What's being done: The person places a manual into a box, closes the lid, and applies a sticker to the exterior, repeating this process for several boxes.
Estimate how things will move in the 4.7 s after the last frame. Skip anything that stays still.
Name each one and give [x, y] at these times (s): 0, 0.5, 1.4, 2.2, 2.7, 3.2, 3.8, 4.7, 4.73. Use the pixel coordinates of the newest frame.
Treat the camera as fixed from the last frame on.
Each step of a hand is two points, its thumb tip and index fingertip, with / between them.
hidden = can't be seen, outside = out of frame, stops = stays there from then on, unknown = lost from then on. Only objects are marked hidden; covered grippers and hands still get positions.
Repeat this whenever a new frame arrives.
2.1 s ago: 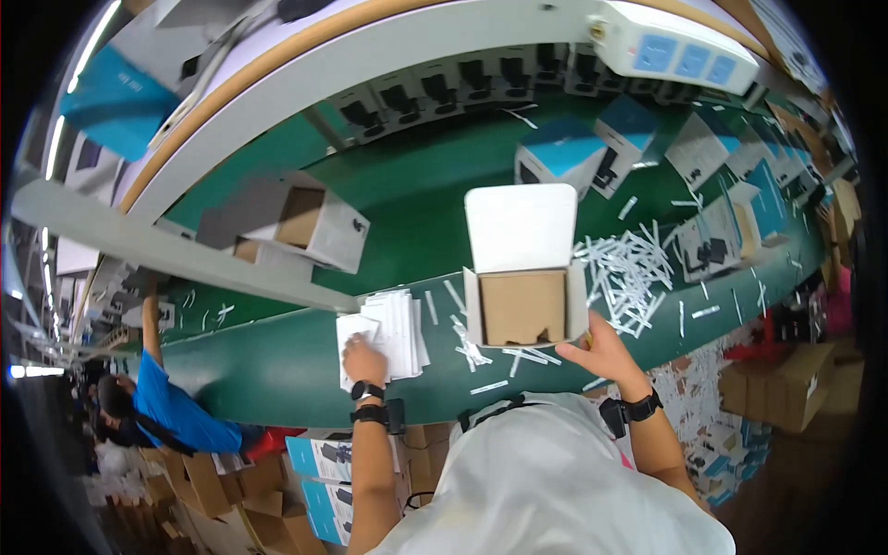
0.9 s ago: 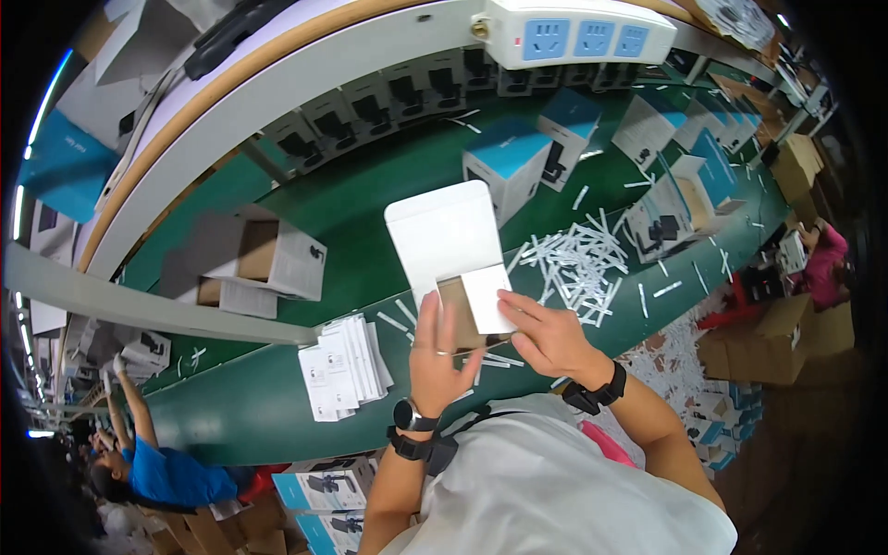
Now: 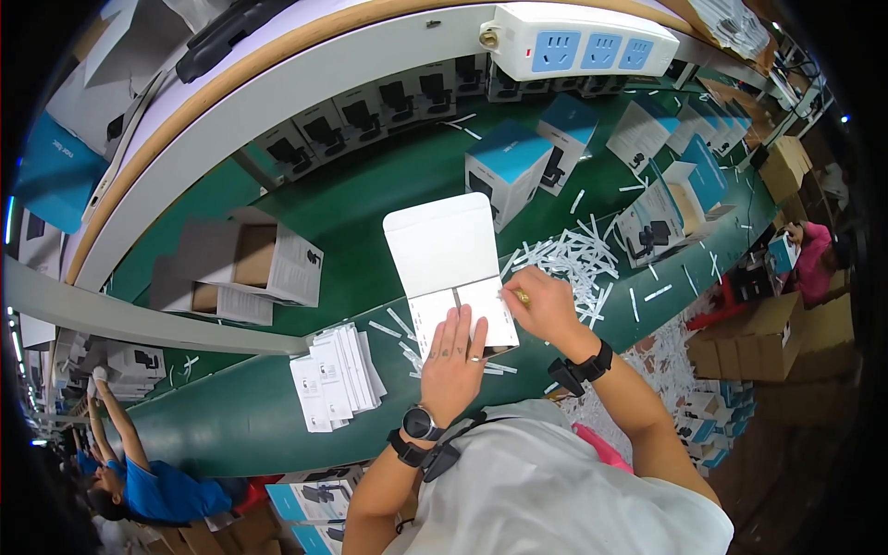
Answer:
white product box with blue lid: [457, 298] [458, 299] [449, 300] [432, 334] [435, 337] [442, 333] [449, 331] [457, 320] [457, 321]
small brass pick tool: [520, 294] [528, 289] [457, 273] [470, 322] [467, 326] [473, 326] [577, 260] [527, 360] [529, 359]
left hand: [479, 359]/[484, 319] [481, 362]/[487, 319] [481, 352]/[481, 320] [466, 349]/[453, 321] [453, 347]/[455, 322] [460, 354]/[460, 334] [452, 352]/[418, 317] [460, 376]/[459, 326] [466, 377]/[465, 325]
right hand: [507, 293]/[514, 290] [515, 286]/[522, 284] [429, 284]/[429, 271] [458, 338]/[453, 323] [455, 338]/[452, 324] [463, 348]/[463, 328] [572, 262]/[562, 233] [504, 357]/[500, 345] [510, 356]/[506, 343]

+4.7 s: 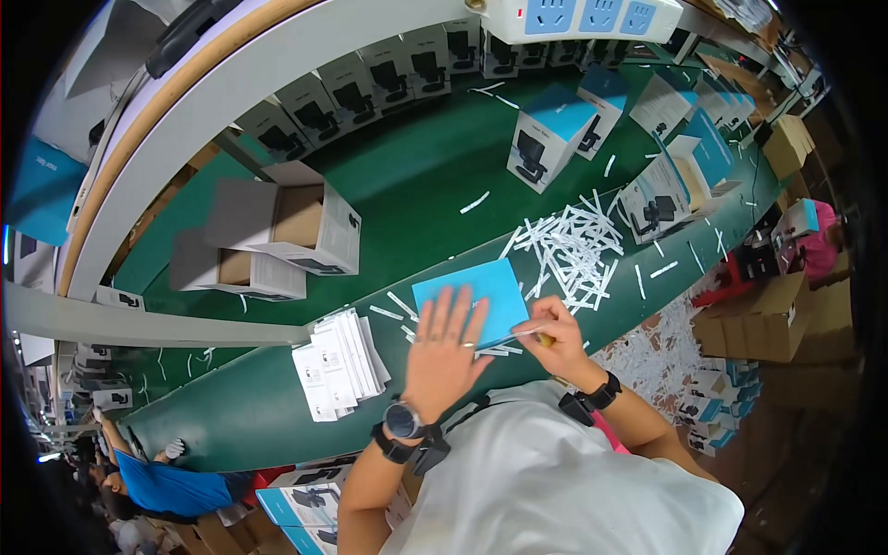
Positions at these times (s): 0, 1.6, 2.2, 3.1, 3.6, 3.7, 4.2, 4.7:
white product box with blue lid: [472, 302] [503, 297] [474, 306] [474, 308] [476, 302] [471, 303] [491, 305] [490, 148]
small brass pick tool: [544, 339] [591, 268] [548, 332] [538, 322] [533, 317] [521, 307] hidden hidden
left hand: [482, 357]/[480, 306] [500, 349]/[438, 281] [472, 353]/[458, 332] [454, 366]/[452, 335] unknown
right hand: [525, 336]/[522, 323] [567, 274]/[566, 248] [525, 340]/[520, 315] [518, 348]/[507, 335] [516, 340]/[509, 296] [504, 341]/[494, 282] [492, 341]/[485, 284] [540, 333]/[540, 332]

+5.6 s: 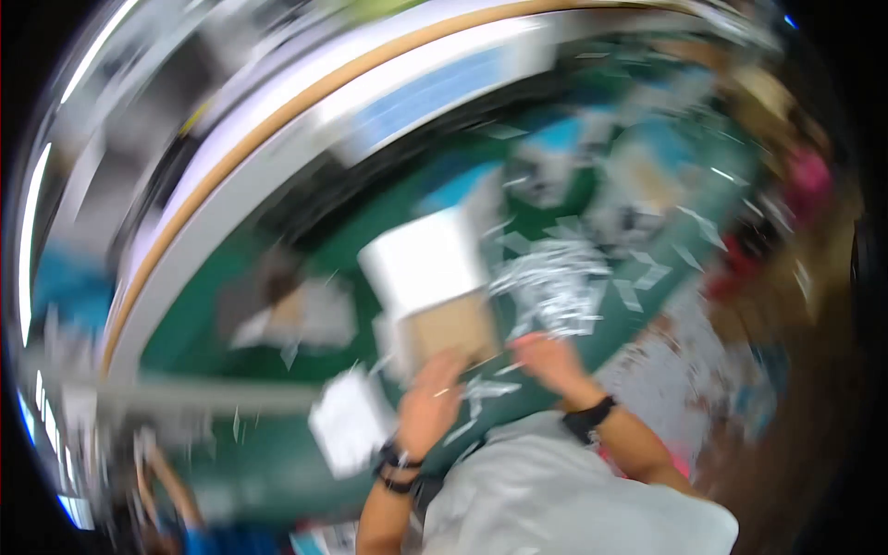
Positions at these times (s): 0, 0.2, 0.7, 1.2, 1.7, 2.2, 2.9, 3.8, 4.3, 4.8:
white product box with blue lid: [441, 312] [434, 326] [434, 326] [434, 326] [434, 326] [429, 323] [433, 322] [435, 324] [428, 351] [437, 349]
small brass pick tool: hidden hidden hidden hidden hidden hidden [504, 304] [468, 332] [446, 349] [503, 313]
white paper manual: hidden [330, 423] [337, 414] [341, 407] [381, 358] hidden hidden hidden hidden hidden
left hand: [462, 388]/[463, 363] [410, 412]/[400, 403] [356, 422]/[347, 420] [363, 425]/[355, 419] [404, 374]/[368, 359] [474, 384]/[446, 339] [465, 380]/[462, 344] [473, 381]/[466, 347] [448, 389]/[442, 367] [437, 379]/[403, 352]
right hand: [522, 353]/[514, 347] [567, 336]/[557, 340] [545, 366]/[542, 368] [555, 369]/[551, 369] [540, 370]/[537, 368] [480, 375]/[471, 352] [490, 301]/[497, 299] [476, 230]/[467, 237] [437, 361]/[438, 349] [492, 301]/[489, 305]

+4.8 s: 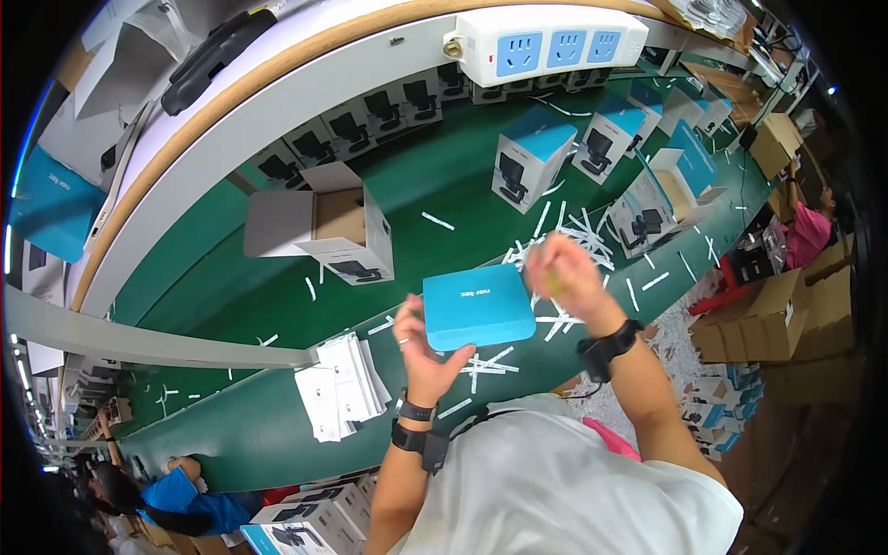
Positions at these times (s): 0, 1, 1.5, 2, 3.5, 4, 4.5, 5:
white product box with blue lid: [479, 308] [470, 305] [470, 296] [482, 292] [506, 177] stops
white product box with blue lid: [346, 229] [346, 229] [346, 229] [346, 229] [445, 290] [459, 288] [460, 310] [460, 310]
small brass pick tool: [552, 282] [531, 319] [522, 333] hidden hidden hidden hidden hidden
white paper manual: hidden hidden hidden hidden hidden [314, 410] [312, 386] hidden
left hand: [467, 340]/[438, 307] [449, 358]/[450, 330] [491, 342]/[479, 291] [470, 341]/[444, 277] [426, 349]/[433, 340] [390, 369]/[385, 364] [306, 387]/[302, 387] [430, 356]/[403, 315]
right hand: [547, 268]/[538, 272] [522, 339]/[512, 322] [512, 337]/[505, 307] [489, 340]/[485, 262] [530, 347]/[529, 329] [497, 310]/[497, 292] [559, 331]/[553, 312] [545, 349]/[540, 338]

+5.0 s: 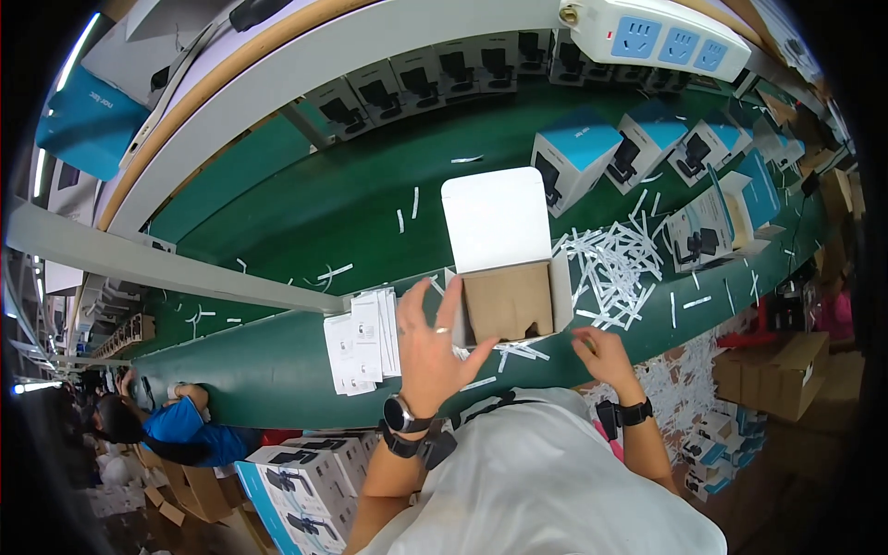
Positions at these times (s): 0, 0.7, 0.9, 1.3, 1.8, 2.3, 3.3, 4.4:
white product box with blue lid: [506, 284] [504, 280] [503, 279] [502, 276] [499, 264] [510, 298] [493, 321] [494, 307]
small brass pick tool: hidden [575, 282] [573, 280] [503, 284] [491, 287] [589, 252] [614, 269] hidden
right hand: [578, 342]/[576, 330] [565, 279]/[569, 273] [563, 279]/[570, 273] [489, 287]/[503, 279] [473, 293]/[480, 283] [598, 209]/[563, 235] [622, 252]/[615, 255] [554, 332]/[549, 312]

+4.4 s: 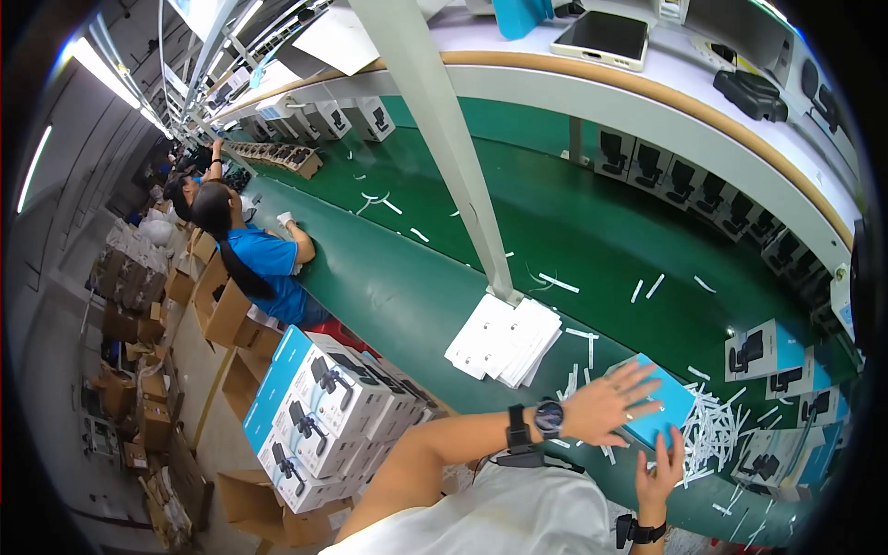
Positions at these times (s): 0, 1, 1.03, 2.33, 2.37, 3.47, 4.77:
white product box with blue lid: [652, 402] [668, 427] [664, 426] [757, 309] stops
white product box with blue lid: [770, 461] [770, 461] [770, 461] [660, 387] [658, 383] [681, 403] [667, 392]
small brass pick tool: hidden hidden hidden hidden hidden [612, 451] [694, 444]
white paper manual: hidden hidden hidden [494, 319] [494, 319] [561, 403] hidden
left hand: [623, 445]/[662, 402] [592, 420]/[648, 378] [591, 418]/[646, 378] [476, 338]/[473, 328] [471, 340]/[468, 332] [601, 425]/[619, 364] [627, 440]/[662, 428]
right hand: [648, 451]/[661, 434] [621, 442]/[663, 397] [623, 441]/[663, 399] [647, 349]/[653, 354] [641, 346]/[648, 351] [602, 443]/[604, 429] [690, 441]/[698, 434]

